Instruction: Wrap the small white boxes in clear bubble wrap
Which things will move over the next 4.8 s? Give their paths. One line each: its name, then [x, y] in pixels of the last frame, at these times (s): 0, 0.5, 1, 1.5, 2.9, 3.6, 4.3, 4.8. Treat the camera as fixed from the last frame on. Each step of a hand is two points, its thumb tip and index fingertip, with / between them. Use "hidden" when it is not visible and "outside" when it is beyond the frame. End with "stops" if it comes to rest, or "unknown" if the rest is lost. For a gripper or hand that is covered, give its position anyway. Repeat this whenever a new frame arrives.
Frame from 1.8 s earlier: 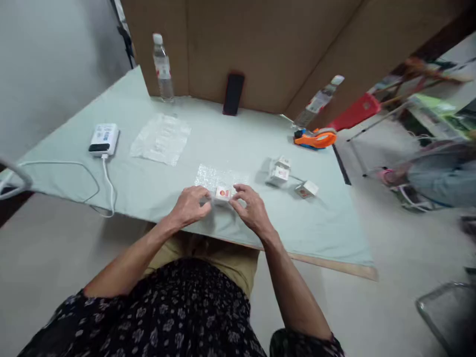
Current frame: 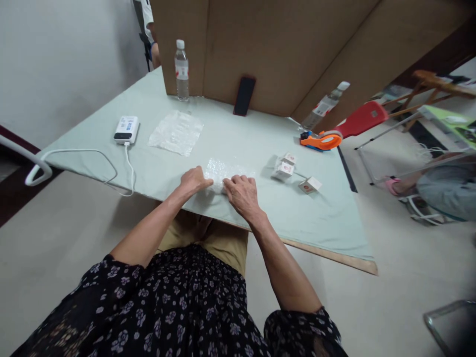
small white box with red logo: [224, 186] hidden hidden hidden [235, 186] stops
clear bubble wrap sheet: [225, 177] [225, 175] [230, 176] [240, 174] [240, 180] [235, 175] stops
left hand: [211, 181]/[202, 176] [208, 182]/[198, 181] [214, 180]/[208, 182] [224, 180]/[223, 180] [230, 184]/[233, 184] [231, 187]/[233, 186] [238, 187]/[235, 177] [233, 185]/[238, 173]
right hand: [225, 187]/[225, 185] [225, 187]/[225, 185] [224, 187]/[225, 186] [228, 185]/[224, 185] [245, 188]/[246, 188] [237, 183]/[232, 185] [240, 192]/[232, 185] [247, 176]/[243, 176]

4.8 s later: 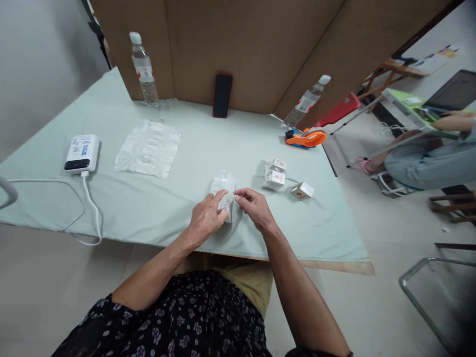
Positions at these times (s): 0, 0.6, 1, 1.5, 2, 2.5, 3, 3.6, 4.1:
small white box with red logo: [225, 208] [223, 209] [221, 212] [220, 211] [217, 218] stops
clear bubble wrap sheet: [223, 196] [222, 198] [220, 207] [220, 209] [217, 214] stops
left hand: [221, 209]/[225, 192] [221, 210]/[225, 201] [219, 208]/[211, 197] [215, 210]/[217, 206] [218, 216]/[220, 205] [219, 214]/[217, 193] stops
right hand: [235, 198]/[232, 196] [221, 187]/[227, 192] [224, 198]/[223, 200] [217, 225]/[215, 204] [219, 211]/[219, 214] [219, 221]/[225, 204] [214, 224]/[222, 197] [221, 214]/[226, 191] [219, 202]/[219, 203]

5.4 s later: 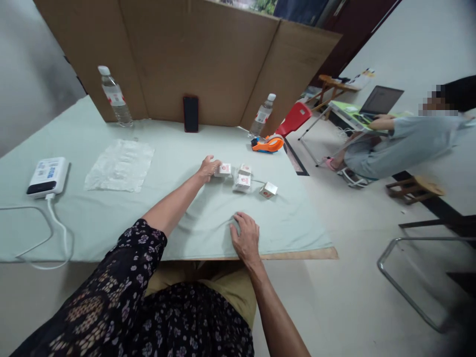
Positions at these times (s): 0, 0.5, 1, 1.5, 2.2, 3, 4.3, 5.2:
small white box with red logo: [269, 189] [269, 189] [269, 189] [269, 189] [242, 199] [185, 201] stops
clear bubble wrap sheet: [121, 165] [121, 165] [126, 168] [180, 204] [183, 204] [180, 206] [178, 207] [182, 204]
left hand: [220, 163]/[213, 155] [227, 161]/[221, 154] [154, 189]/[143, 185] [199, 248]/[197, 226] [176, 232]/[174, 214] [176, 233]/[173, 213] [175, 233]/[172, 213] [161, 238]/[170, 228]
right hand: [233, 224]/[232, 217] [234, 223]/[233, 216] [233, 221]/[233, 215] [254, 213]/[255, 206] [236, 204]/[245, 193] [184, 210]/[187, 189] [183, 212]/[186, 188] [187, 211]/[186, 195]

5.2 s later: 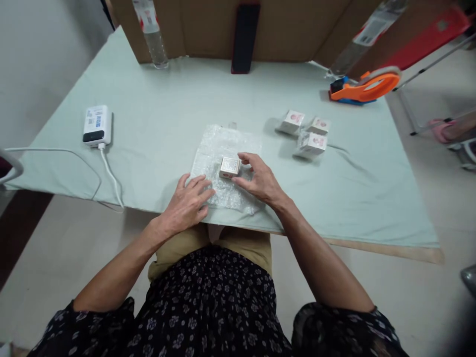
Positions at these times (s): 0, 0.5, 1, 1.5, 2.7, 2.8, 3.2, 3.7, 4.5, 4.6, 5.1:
small white box with red logo: [230, 168] [229, 167] [229, 167] [230, 170] [223, 176] [223, 176] [224, 176] [223, 176] [227, 179] [228, 178] [233, 176]
clear bubble wrap sheet: [227, 169] [228, 167] [227, 158] [230, 156] [224, 159] [223, 159] [224, 156] [232, 158] [236, 158] [237, 158] [241, 164]
left hand: [205, 202]/[215, 194] [208, 192]/[212, 194] [219, 182]/[219, 182] [226, 165]/[225, 165] [201, 172]/[191, 158] [202, 173]/[191, 161] [199, 170]/[194, 172] [214, 166]/[208, 163] [224, 174]/[228, 172] [225, 175]/[230, 177] [227, 175]/[229, 176]
right hand: [234, 178]/[235, 158] [235, 188]/[236, 169] [238, 178]/[235, 182] [236, 164]/[235, 166] [221, 183]/[222, 176] [221, 183]/[222, 176] [222, 183]/[221, 176] [222, 183]/[221, 176] [227, 187]/[227, 180] [230, 188]/[228, 182] [254, 184]/[264, 172]

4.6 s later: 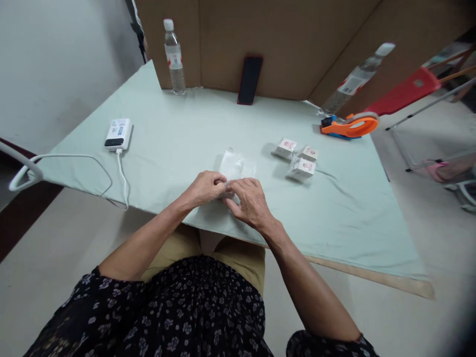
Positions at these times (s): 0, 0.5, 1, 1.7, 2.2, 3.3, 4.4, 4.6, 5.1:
clear bubble wrap sheet: [234, 173] [238, 179] [231, 177] [230, 173] [232, 177] [228, 189] [228, 187] [228, 187] [223, 184]
left hand: [223, 187]/[227, 189] [224, 187]/[226, 188] [228, 188]/[228, 187] [234, 189]/[231, 174] [227, 192]/[230, 173] [227, 192]/[222, 172] [229, 193]/[226, 170] [227, 193]/[226, 170] [225, 184]/[220, 167]
right hand: [226, 199]/[225, 193] [248, 197]/[258, 188] [237, 186]/[247, 172] [238, 192]/[223, 173] [242, 176]/[246, 174] [234, 188]/[227, 188] [228, 192]/[230, 181] [232, 181]/[231, 176] [228, 181]/[226, 182]

